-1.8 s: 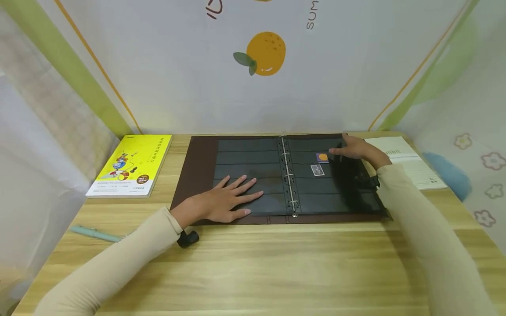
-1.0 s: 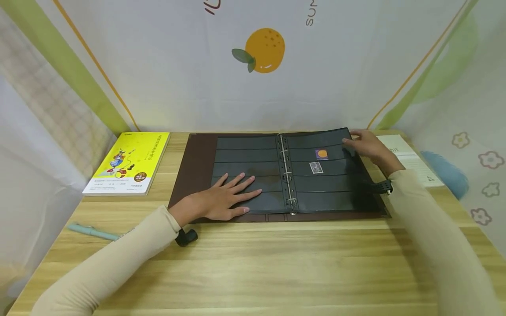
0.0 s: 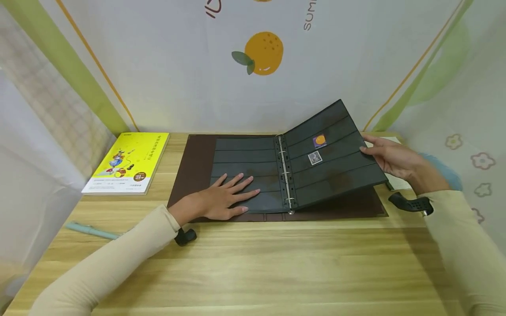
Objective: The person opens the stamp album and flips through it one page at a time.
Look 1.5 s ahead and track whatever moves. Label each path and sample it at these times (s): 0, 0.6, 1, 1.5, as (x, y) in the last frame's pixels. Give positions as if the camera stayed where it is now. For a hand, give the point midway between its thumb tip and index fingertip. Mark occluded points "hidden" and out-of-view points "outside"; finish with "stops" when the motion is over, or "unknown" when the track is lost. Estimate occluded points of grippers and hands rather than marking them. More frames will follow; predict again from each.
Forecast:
black album page with orange and purple stamp: (329, 158) (327, 152) (329, 150) (320, 146)
right hand: (361, 140) (361, 132) (363, 133) (350, 122)

